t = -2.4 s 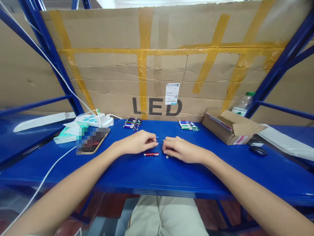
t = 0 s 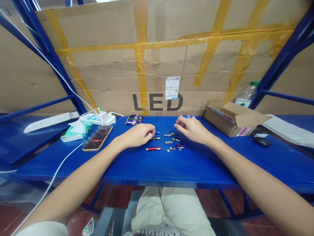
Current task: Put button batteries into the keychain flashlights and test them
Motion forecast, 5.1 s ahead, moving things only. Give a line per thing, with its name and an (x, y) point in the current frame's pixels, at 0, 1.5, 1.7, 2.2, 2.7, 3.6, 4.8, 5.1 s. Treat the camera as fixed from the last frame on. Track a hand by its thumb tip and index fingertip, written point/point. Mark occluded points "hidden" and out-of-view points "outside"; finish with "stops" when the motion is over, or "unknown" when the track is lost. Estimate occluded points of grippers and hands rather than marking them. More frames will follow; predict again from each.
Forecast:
red flashlight body: (153, 149) (153, 149) (153, 149) (153, 149) (156, 141) (157, 131) hidden hidden
left hand: (150, 133)/(152, 136) (161, 147)/(155, 146) (161, 147)/(155, 147) (161, 146)/(157, 146) (161, 144)/(157, 143) (163, 136)/(161, 132) (158, 127)/(160, 126) (158, 125)/(158, 125)
right hand: (175, 124)/(177, 127) (172, 130)/(174, 132) (172, 130)/(173, 132) (172, 129)/(174, 132) (173, 128)/(174, 130) (172, 126)/(174, 130) (167, 133)/(171, 135) (170, 154)/(170, 148)

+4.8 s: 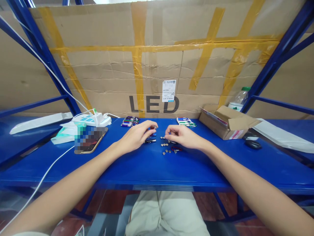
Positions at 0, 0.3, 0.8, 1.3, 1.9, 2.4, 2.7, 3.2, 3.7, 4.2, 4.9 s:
red flashlight body: hidden hidden (151, 134) (150, 130) (147, 127) (155, 138) (158, 142) (158, 143) (157, 142) (156, 140) (154, 141)
silver button battery: (164, 153) (164, 153) (164, 153) (164, 153) (164, 145) (165, 137) (162, 138) (163, 140) hidden hidden hidden
left hand: (153, 130)/(156, 129) (153, 128)/(153, 127) (157, 138)/(155, 136) (156, 134)/(154, 131) (155, 129)/(151, 128) (162, 142)/(160, 139) (164, 148)/(164, 144) (164, 149)/(162, 148) (163, 147)/(162, 146) (159, 142)/(163, 140) (159, 147)/(159, 145)
right hand: (162, 136)/(167, 138) (165, 157)/(165, 151) (163, 150)/(165, 147) (163, 155)/(162, 152) (165, 154)/(161, 151) (167, 138)/(166, 132) (165, 141)/(163, 132) (164, 142)/(164, 136) (164, 142)/(162, 136) (167, 137)/(163, 132) (169, 152)/(164, 147)

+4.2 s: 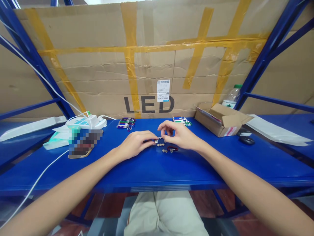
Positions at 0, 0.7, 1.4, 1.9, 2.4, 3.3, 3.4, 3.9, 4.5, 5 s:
silver button battery: (163, 151) hidden hidden (158, 141) (157, 142) hidden hidden hidden hidden hidden
silver button battery: (166, 151) (166, 151) (166, 151) (166, 151) (166, 151) (166, 151) (166, 151) (163, 147) (158, 141) (158, 141)
left hand: (156, 142)/(159, 141) (156, 148)/(156, 145) (154, 149)/(154, 146) (157, 149)/(157, 147) (158, 149)/(157, 147) (157, 146)/(158, 144) (156, 145)/(157, 142) (155, 143)/(154, 141) (157, 148)/(158, 146) (156, 148)/(157, 146)
right hand: (164, 137)/(159, 132) (166, 152)/(160, 147) (165, 148)/(159, 140) (160, 141)/(155, 127) (160, 142)/(153, 127) (163, 137)/(158, 126) (166, 142)/(160, 136) (169, 152)/(163, 148) (162, 142)/(158, 133) (161, 142)/(157, 133)

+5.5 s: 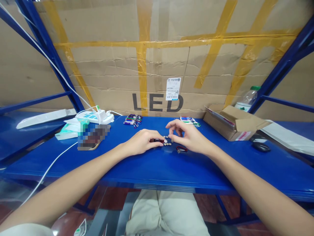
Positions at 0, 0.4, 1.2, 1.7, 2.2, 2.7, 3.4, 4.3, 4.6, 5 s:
red flashlight body: (160, 140) (162, 136) (161, 136) (160, 135) stops
small flashlight end cap: (179, 151) (179, 151) (173, 152) (168, 139) (170, 127) (168, 126) (168, 128) (168, 124) hidden hidden
left hand: (164, 144)/(167, 142) (162, 139)/(166, 131) (164, 140)/(161, 134) (163, 138)/(161, 131) (161, 135)/(162, 128) (161, 133)/(162, 131) (161, 133)/(164, 130) (162, 136)/(164, 133) stops
right hand: (169, 136)/(167, 130) (174, 147)/(178, 147) (174, 154)/(173, 154) (167, 141)/(168, 142) (170, 126)/(172, 128) (171, 126)/(171, 126) (170, 127)/(170, 129) (169, 125)/(169, 125) (176, 123)/(172, 122) (177, 121)/(173, 122)

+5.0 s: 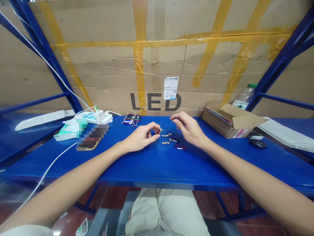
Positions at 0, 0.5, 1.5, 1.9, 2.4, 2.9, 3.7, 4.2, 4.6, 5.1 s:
small flashlight end cap: hidden hidden (170, 122) (169, 123) (168, 124) (171, 122) (165, 129) (165, 131) (165, 132) (164, 134)
right hand: (174, 120)/(171, 121) (174, 120)/(170, 121) (172, 123)/(169, 123) (172, 124)/(168, 124) (171, 124)/(167, 125) (172, 122)/(170, 123) (168, 130)/(166, 130) (167, 131)/(167, 132) (166, 131)/(169, 134) (163, 134)/(169, 134)

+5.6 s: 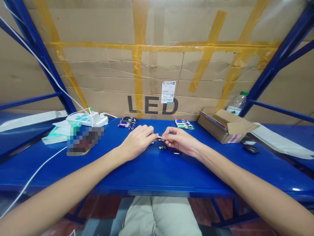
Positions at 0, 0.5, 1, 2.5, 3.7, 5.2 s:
red carabiner clip: (177, 153) (177, 153) (177, 153) (175, 152) (165, 135) (165, 136)
left hand: (156, 138)/(155, 137) (156, 138)/(158, 136) (157, 138)/(158, 136) (156, 135)/(157, 134) (158, 137)/(159, 137) (159, 142)/(162, 142)
right hand: (160, 138)/(166, 137) (159, 134)/(163, 137) (159, 133)/(164, 137) (176, 156)/(178, 153) (165, 138)/(164, 134) (165, 139)/(162, 137)

